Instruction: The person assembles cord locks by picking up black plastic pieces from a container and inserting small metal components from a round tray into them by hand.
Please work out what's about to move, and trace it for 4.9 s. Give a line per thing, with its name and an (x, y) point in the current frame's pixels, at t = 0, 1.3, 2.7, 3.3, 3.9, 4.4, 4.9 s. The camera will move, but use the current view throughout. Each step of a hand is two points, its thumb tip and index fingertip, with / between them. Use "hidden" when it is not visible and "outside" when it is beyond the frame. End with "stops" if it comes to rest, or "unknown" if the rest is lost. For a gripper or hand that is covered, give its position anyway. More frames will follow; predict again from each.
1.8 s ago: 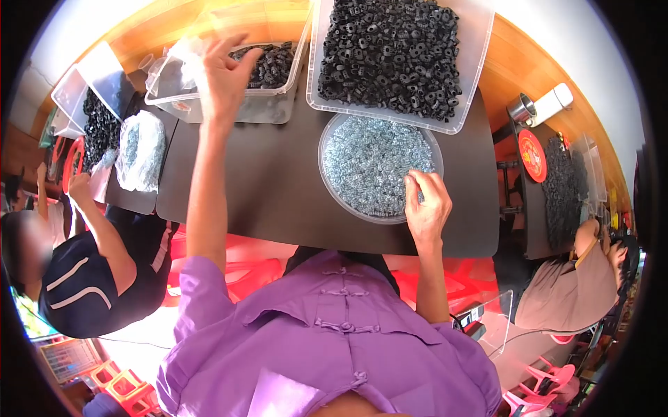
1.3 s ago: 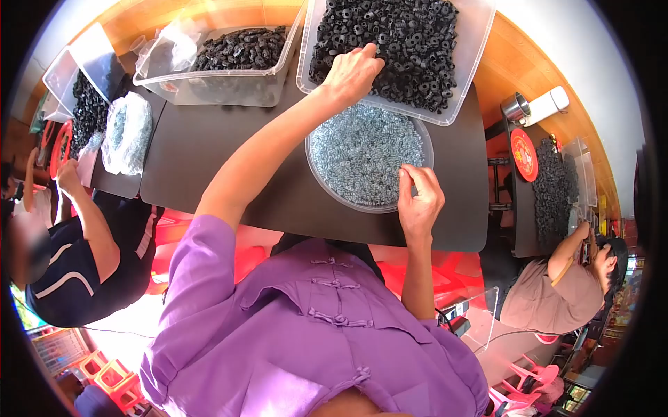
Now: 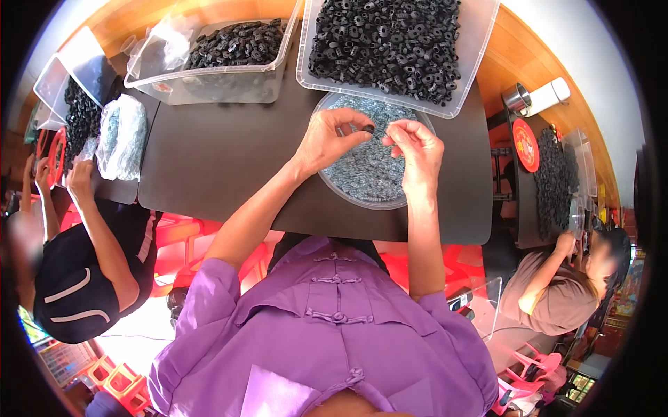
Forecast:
black plastic cord lock plunger: hidden (376, 77) (374, 120) (375, 131) hidden hidden hidden
right hand: (391, 127)/(391, 123) (368, 78)/(376, 73) (378, 123)/(373, 115) (379, 131)/(380, 127) (379, 133)/(379, 129) (370, 124)/(373, 114) (361, 142)/(372, 119)

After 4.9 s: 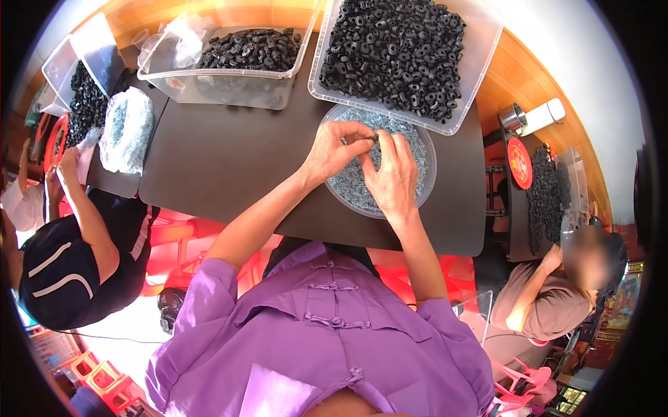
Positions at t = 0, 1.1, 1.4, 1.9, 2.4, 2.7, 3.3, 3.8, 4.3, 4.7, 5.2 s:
left hand: (369, 144)/(371, 139) (369, 149)/(370, 152) (348, 104)/(347, 94) (272, 61)/(273, 23) unknown
right hand: (366, 153)/(379, 132) (366, 156)/(377, 145) (383, 150)/(411, 121) (425, 180)/(429, 172) unknown

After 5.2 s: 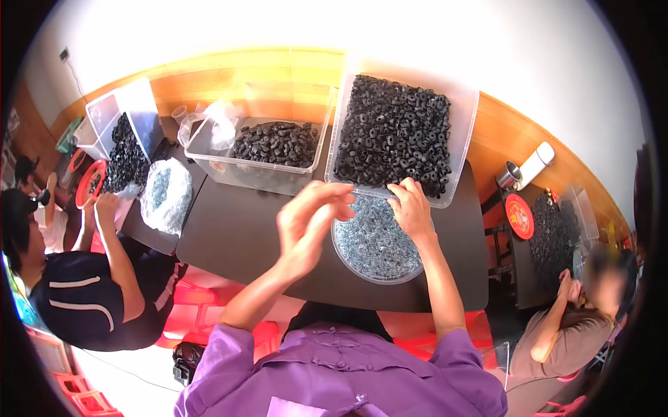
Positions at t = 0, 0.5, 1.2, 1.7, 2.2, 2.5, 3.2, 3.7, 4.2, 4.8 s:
black plastic cord lock body: hidden (392, 197) (370, 203) (363, 194) (382, 171) (365, 205) (368, 213) stops
black plastic cord lock plunger: hidden hidden hidden hidden hidden hidden hidden hidden (394, 182) (375, 210)
left hand: (333, 202)/(348, 190) (377, 203)/(379, 190) (370, 206)/(370, 203) (364, 199)/(364, 196) (383, 176)/(382, 173) (366, 210)/(366, 205) (368, 218)/(370, 207) stops
right hand: (391, 200)/(391, 185) (395, 199)/(393, 194) (388, 184)/(389, 175) (381, 231)/(380, 220) (384, 227)/(383, 222) (385, 215)/(384, 210) (375, 212)/(378, 210) (400, 196)/(400, 193) (394, 182)/(399, 181) (378, 211)/(376, 206)

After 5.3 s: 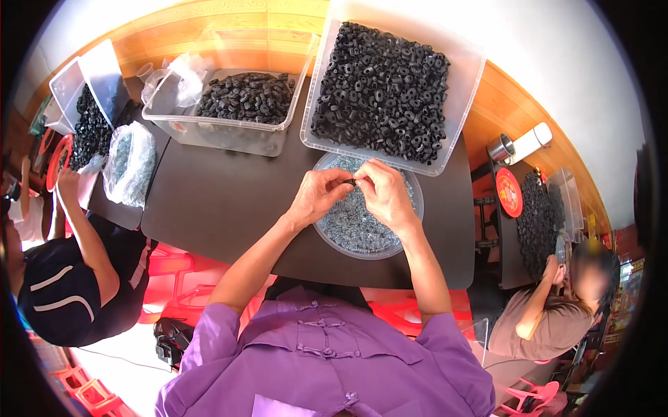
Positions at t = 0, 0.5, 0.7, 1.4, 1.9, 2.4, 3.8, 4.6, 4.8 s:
left hand: (348, 187)/(351, 180) (349, 185)/(349, 179) (348, 184)/(349, 179) (350, 190)/(348, 190) (349, 193)/(347, 197) (286, 104)/(282, 99) (393, 122)/(393, 117) (357, 188)/(359, 181) (362, 195)/(366, 186)
right hand: (360, 179)/(361, 176) (357, 178)/(358, 177) (357, 189)/(362, 171) (354, 194)/(365, 179) (349, 200)/(359, 188) (381, 198)/(390, 187) (396, 197)/(395, 197) (368, 185)/(370, 183) (368, 187)/(370, 185)

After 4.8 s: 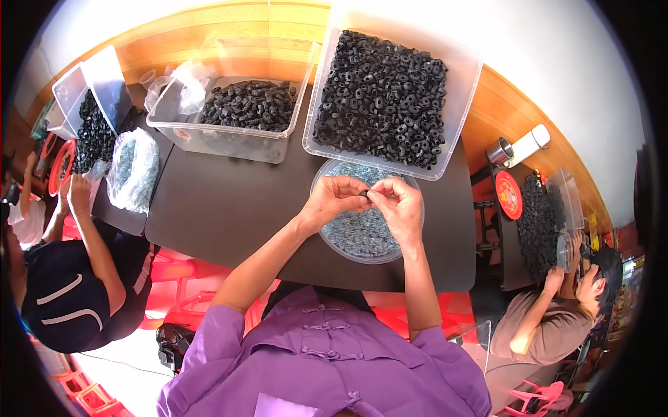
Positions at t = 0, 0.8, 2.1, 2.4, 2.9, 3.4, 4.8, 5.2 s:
black plastic cord lock plunger: hidden hidden (374, 158) (371, 186) (368, 195) hidden hidden hidden
right hand: (369, 192)/(371, 190) (371, 166)/(375, 153) (376, 164)/(374, 154) (373, 189)/(374, 180) (374, 193)/(374, 188) (370, 196)/(369, 195) (360, 201)/(371, 195) (358, 203)/(372, 183)

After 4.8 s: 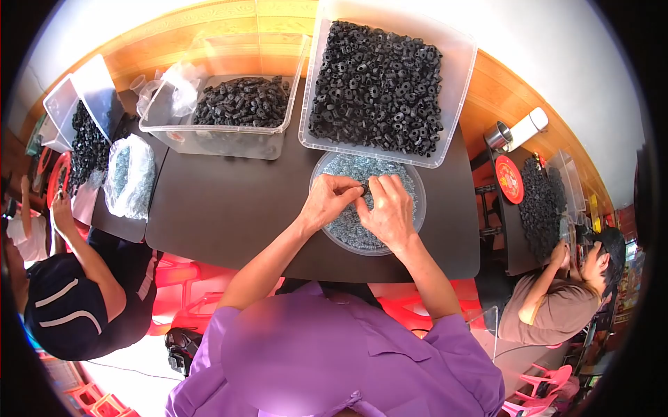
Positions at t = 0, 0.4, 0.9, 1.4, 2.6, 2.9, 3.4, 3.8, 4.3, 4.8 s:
left hand: (357, 191)/(359, 191) (355, 184)/(358, 184) (280, 92)/(274, 72) (395, 139)/(400, 138) (360, 179)/(360, 171) (363, 183)/(365, 176) (366, 191)/(367, 181) (365, 192)/(366, 182) (360, 181)/(359, 172) (362, 178)/(361, 172)
right hand: (361, 193)/(372, 186) (358, 195)/(372, 174) (397, 202)/(403, 195) (386, 211)/(386, 209) (381, 191)/(386, 177) (383, 188)/(388, 176) (373, 188)/(379, 179) (374, 183)/(377, 182) (387, 161)/(385, 145) (378, 170)/(378, 164)

